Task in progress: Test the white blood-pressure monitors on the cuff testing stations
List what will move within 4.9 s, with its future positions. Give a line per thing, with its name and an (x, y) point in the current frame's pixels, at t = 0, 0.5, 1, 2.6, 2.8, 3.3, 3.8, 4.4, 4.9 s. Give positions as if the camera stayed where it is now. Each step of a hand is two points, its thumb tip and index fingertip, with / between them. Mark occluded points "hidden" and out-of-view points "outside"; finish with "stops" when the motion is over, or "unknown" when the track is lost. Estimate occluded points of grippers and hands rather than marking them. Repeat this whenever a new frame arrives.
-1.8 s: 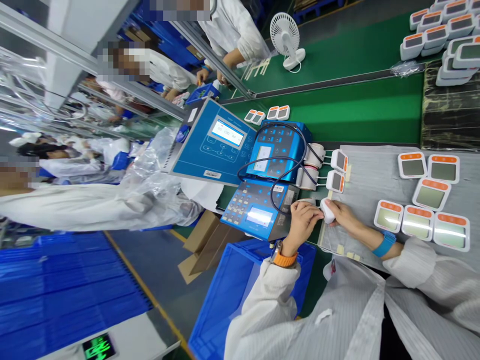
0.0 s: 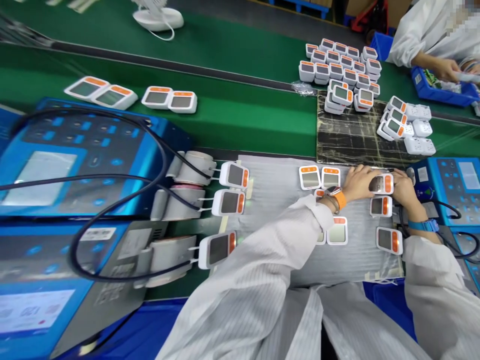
white and orange monitor: (381, 184) (380, 176) (333, 119) (339, 121) hidden hidden hidden hidden hidden
white and orange monitor: (381, 206) (381, 206) (381, 206) (358, 156) (337, 122) stops
white and orange monitor: (157, 97) (157, 97) (157, 97) (157, 97) (157, 97) (157, 97) (157, 97) (267, 106) (268, 135)
white and orange monitor: (182, 101) (182, 101) (182, 101) (182, 101) (182, 101) (182, 101) (182, 101) (286, 110) (295, 181)
left hand: (374, 193)/(380, 174) (369, 185)/(380, 166) (334, 136)/(331, 114) (350, 166)/(357, 145) (336, 136)/(337, 118) (349, 156)/(348, 137) (361, 205)/(361, 183) (286, 133)/(289, 116) (289, 205)/(298, 178)
right hand: (385, 184)/(382, 187) (384, 175)/(383, 176) (400, 197)/(396, 191) (401, 189)/(407, 174) (409, 202)/(409, 189) (417, 237)/(404, 229) (414, 239)/(407, 226) (333, 191)/(326, 186) (348, 186)/(342, 183)

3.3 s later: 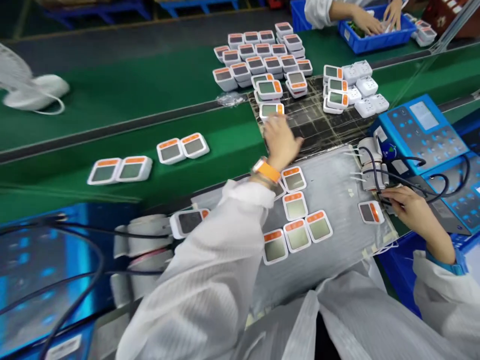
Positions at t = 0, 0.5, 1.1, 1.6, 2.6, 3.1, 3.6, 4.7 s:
white and orange monitor: (104, 171) (104, 171) (104, 171) (104, 171) (104, 171) (217, 183) (259, 237) (260, 220)
white and orange monitor: (133, 169) (133, 169) (133, 169) (133, 169) (133, 169) (237, 150) (251, 196) (354, 179)
white and orange monitor: (170, 151) (170, 151) (183, 139) (200, 165) (232, 213) stops
white and orange monitor: (194, 146) (194, 146) (209, 135) (251, 201) (256, 201) stops
left hand: (303, 146)/(292, 127) (334, 190)/(325, 169) (230, 151)/(226, 131) (264, 222)/(262, 190) unknown
right hand: (393, 199)/(380, 196) (386, 206)/(376, 196) (298, 191)/(289, 188) (314, 177)/(308, 176) (316, 178)/(309, 178) (244, 155)/(240, 142) (270, 186)/(268, 165) unknown

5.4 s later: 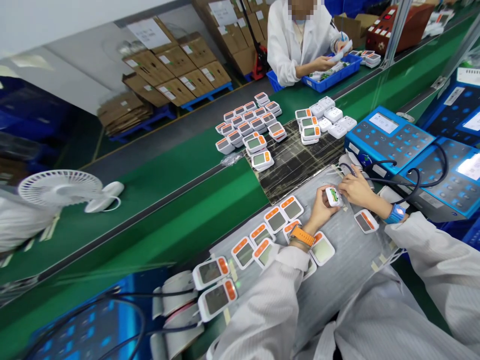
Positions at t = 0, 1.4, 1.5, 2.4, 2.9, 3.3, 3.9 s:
white and orange monitor: (292, 208) (292, 208) (292, 208) (310, 192) (320, 183) stops
left hand: (343, 210)/(330, 189) (348, 207)/(334, 186) (328, 204)/(313, 190) unknown
right hand: (341, 189)/(340, 193) (347, 193)/(346, 198) (350, 192)/(349, 197) (326, 174)/(326, 171) (329, 175)/(327, 175) (329, 174)/(325, 176) (333, 180)/(330, 182)

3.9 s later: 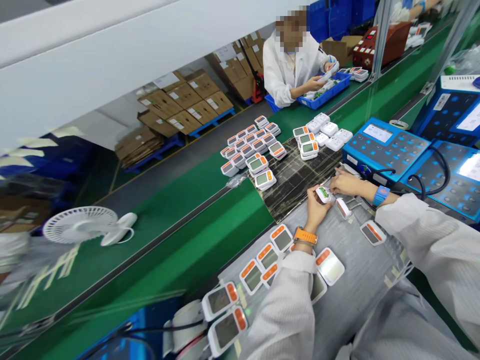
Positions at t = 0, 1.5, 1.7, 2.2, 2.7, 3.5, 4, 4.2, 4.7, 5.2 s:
white and orange monitor: (373, 232) (373, 232) (374, 229) (382, 227) (346, 235) (256, 176) hidden hidden hidden hidden
left hand: (334, 204)/(319, 188) (361, 234)/(356, 226) (382, 245)/(371, 223) (385, 241)/(376, 213) (352, 248)/(343, 218) (288, 248)/(274, 239) (280, 248)/(274, 238) (280, 248)/(275, 238) (281, 249)/(276, 237) (286, 251)/(268, 248)
right hand: (335, 191)/(333, 194) (371, 210)/(373, 207) (383, 221)/(378, 214) (392, 224)/(396, 228) (355, 227)/(358, 224) (259, 180)/(259, 168) (346, 204)/(355, 192) (350, 209)/(359, 205) (336, 192)/(349, 184) (300, 225)/(296, 217)

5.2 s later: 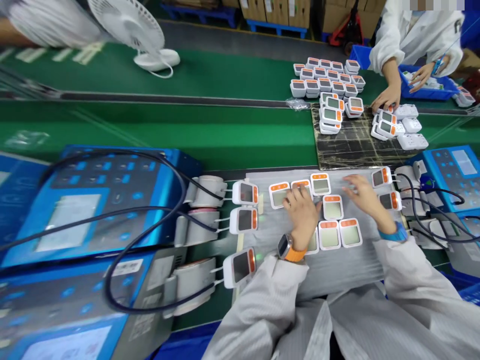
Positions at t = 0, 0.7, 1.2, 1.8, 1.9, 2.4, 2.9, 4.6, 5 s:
white and orange monitor: (320, 184) (340, 180) (394, 232) (399, 234) (399, 235) (399, 235) (402, 238) hidden hidden
left hand: (318, 198)/(304, 185) (344, 190)/(337, 170) (390, 244)/(395, 224) (393, 244)/(405, 228) (392, 244)/(404, 227) (394, 245)/(403, 227) (400, 247)/(409, 229) (259, 286)/(264, 287) (216, 218)/(220, 201)
right hand: (344, 188)/(341, 179) (391, 234)/(382, 226) (403, 229)/(398, 228) (404, 228)/(398, 232) (405, 231)/(398, 232) (405, 237)/(399, 238) (410, 238)/(402, 242) (359, 241)/(356, 220) (263, 202)/(246, 189)

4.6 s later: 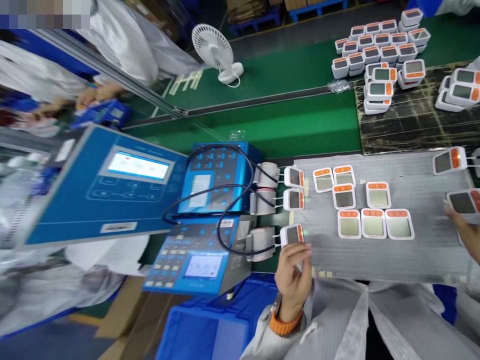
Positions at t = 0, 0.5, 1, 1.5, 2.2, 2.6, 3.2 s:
white and orange monitor: (294, 177) (294, 178) (292, 178) (315, 163) (381, 118) stops
left hand: (306, 252)/(310, 254) (273, 194)/(275, 180) (281, 180)/(285, 178) (307, 176)/(304, 149) (277, 178)/(281, 170) (285, 180)/(291, 176) (283, 202)/(290, 183)
right hand: (408, 231)/(405, 208) (307, 183)/(293, 171) (301, 190)/(292, 173) (321, 167)/(317, 152) (381, 116)/(381, 116) (342, 155)/(337, 148) (308, 193)/(301, 195)

